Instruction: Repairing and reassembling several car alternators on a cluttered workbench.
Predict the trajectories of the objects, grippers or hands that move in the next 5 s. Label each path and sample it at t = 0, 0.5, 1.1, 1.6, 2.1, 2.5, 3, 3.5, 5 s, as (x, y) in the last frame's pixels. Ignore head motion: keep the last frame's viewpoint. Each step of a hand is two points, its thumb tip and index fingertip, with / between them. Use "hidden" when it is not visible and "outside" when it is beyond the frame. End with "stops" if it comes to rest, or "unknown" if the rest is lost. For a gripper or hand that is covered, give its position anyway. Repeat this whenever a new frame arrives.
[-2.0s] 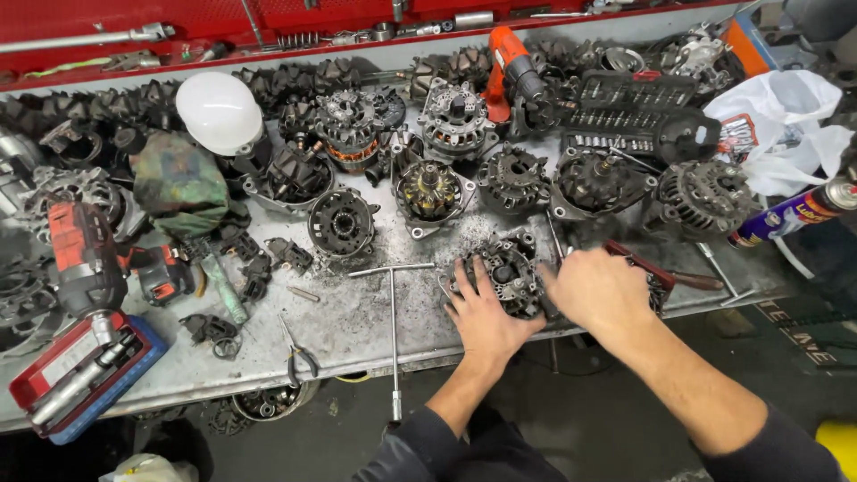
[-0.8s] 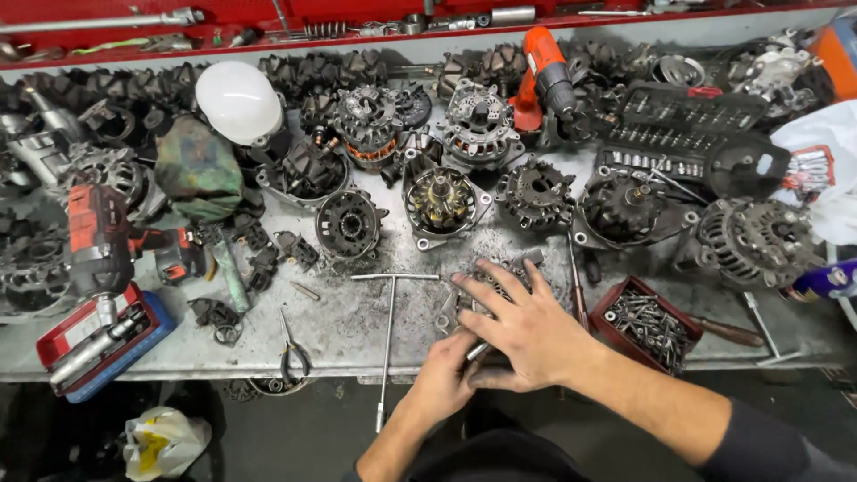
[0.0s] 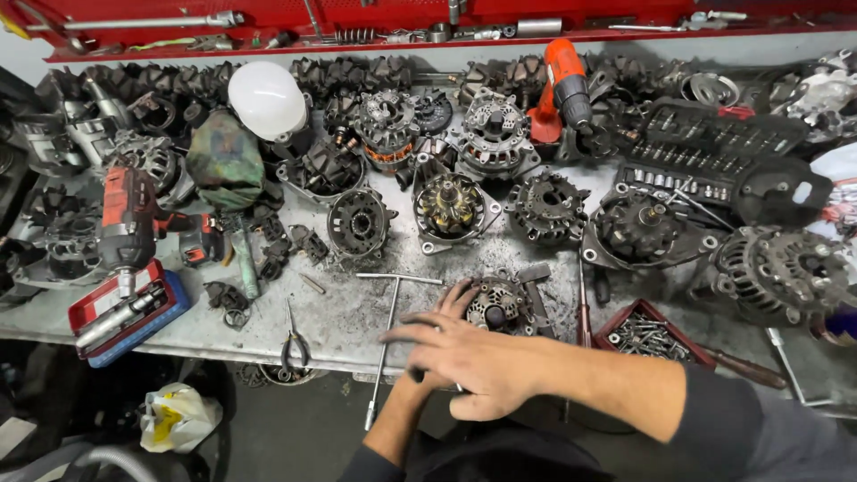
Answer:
short T-handle socket wrench: (458, 382) (455, 355) (443, 370) (432, 384) (442, 385) (479, 358) (500, 345) hidden (462, 350)
left hand: (483, 338)/(473, 299) (486, 365)/(488, 292) (481, 336)/(489, 307) (483, 372)/(471, 283) (467, 355)/(474, 284) (475, 335)/(470, 290) (500, 375)/(467, 294) (489, 375)/(466, 286) (464, 371)/(478, 280)
right hand: (460, 401)/(418, 373) (486, 349)/(448, 294) (430, 351)/(420, 322) (393, 403)/(414, 400) (456, 342)/(438, 350) (484, 333)/(473, 332) (480, 342)/(479, 340) (492, 334)/(495, 301) (494, 342)/(481, 330)

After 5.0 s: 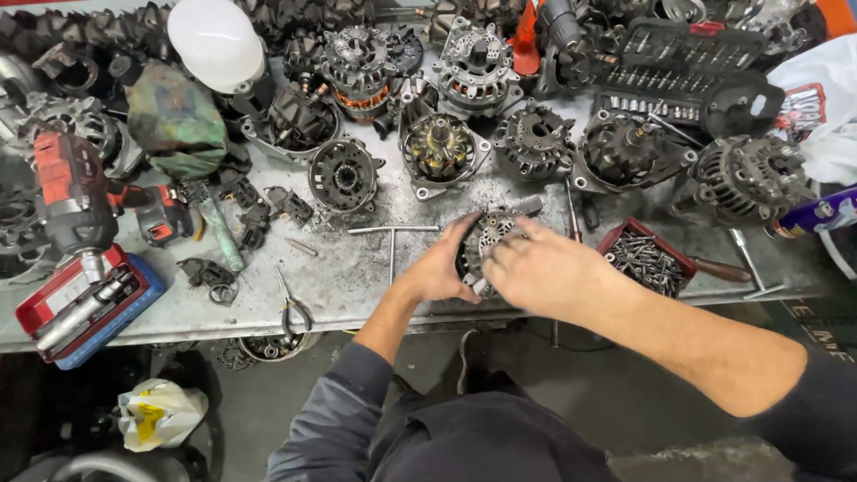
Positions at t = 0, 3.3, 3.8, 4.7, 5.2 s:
left hand: (477, 307)/(479, 215) outside outside outside outside

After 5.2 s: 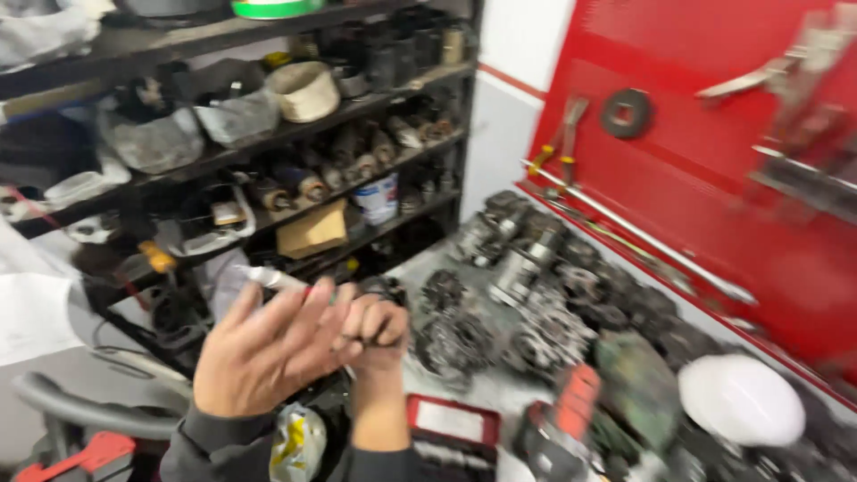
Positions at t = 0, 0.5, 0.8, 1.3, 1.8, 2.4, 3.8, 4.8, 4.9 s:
left hand: (299, 315)/(327, 300) outside outside outside outside outside outside outside outside
right hand: (366, 291)/(382, 308) outside outside outside outside outside outside outside outside

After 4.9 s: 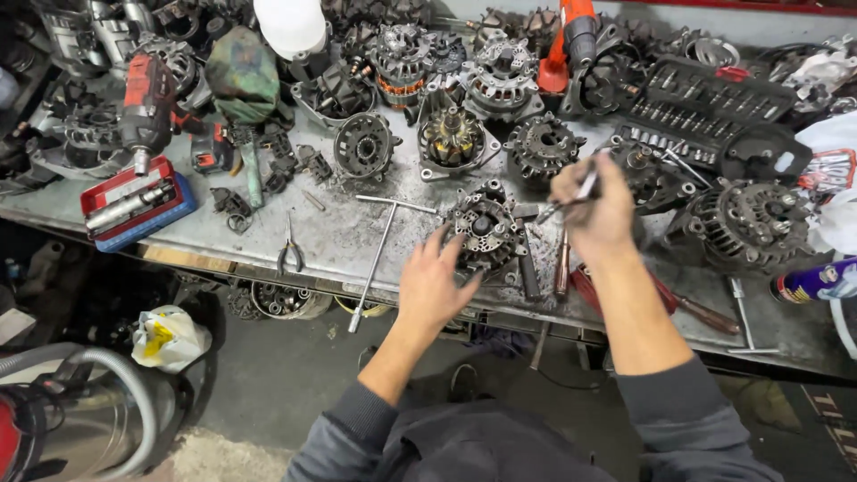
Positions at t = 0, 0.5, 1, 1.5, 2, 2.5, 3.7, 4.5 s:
alternator with perforated rectifier plate and black center cap: (482, 230) (488, 256) (484, 255) (487, 254) (490, 252) (484, 253) (487, 235) (486, 237)
short T-handle socket wrench: (584, 187) (705, 298) (727, 383) (716, 396) (729, 421) (728, 441) (714, 448) (583, 262)
left hand: (479, 278)/(467, 236) (520, 239)/(523, 228) (526, 240)/(527, 228) (533, 240)/(533, 230) (538, 242)/(537, 227) (520, 237)/(526, 234) (601, 254)/(608, 229) (498, 289)/(475, 220)
right hand: (601, 151)/(580, 178) (739, 267)/(720, 286) (768, 363)/(753, 374) (755, 377)/(742, 387) (770, 405)/(752, 410) (768, 430)/(754, 434) (752, 432)/(741, 439) (577, 238)/(582, 266)

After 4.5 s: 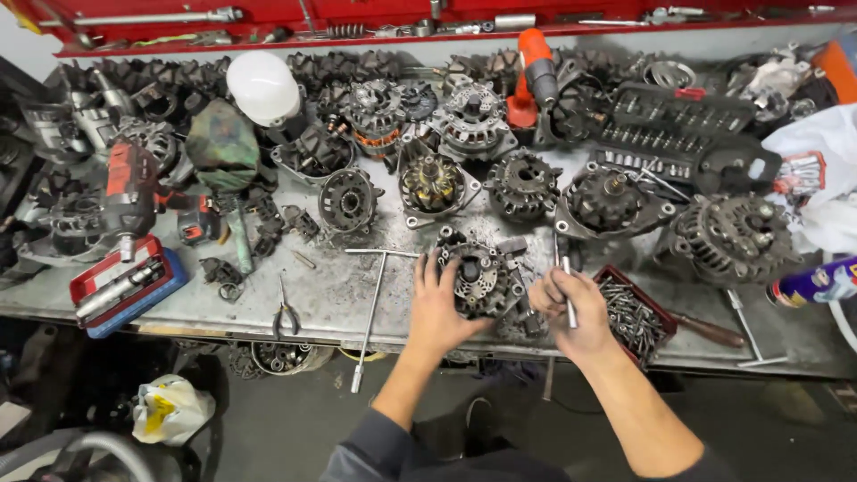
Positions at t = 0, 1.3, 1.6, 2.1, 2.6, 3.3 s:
alternator with perforated rectifier plate and black center cap: (473, 276) (458, 270) (454, 270) (465, 270) (466, 277) (467, 268)
short T-handle socket wrench: (568, 295) (518, 228) (509, 236) hidden hidden (514, 253)
left hand: (490, 327)/(459, 261) (495, 313)/(444, 265) (489, 315)/(445, 261) (467, 326)/(459, 257) (445, 324)/(468, 262) (487, 316)/(450, 261)
right hand: (559, 271)/(568, 298) (490, 251)/(494, 242) (493, 252)/(495, 253) (485, 279)/(488, 277) (466, 309)/(481, 311) (505, 279)/(516, 259)

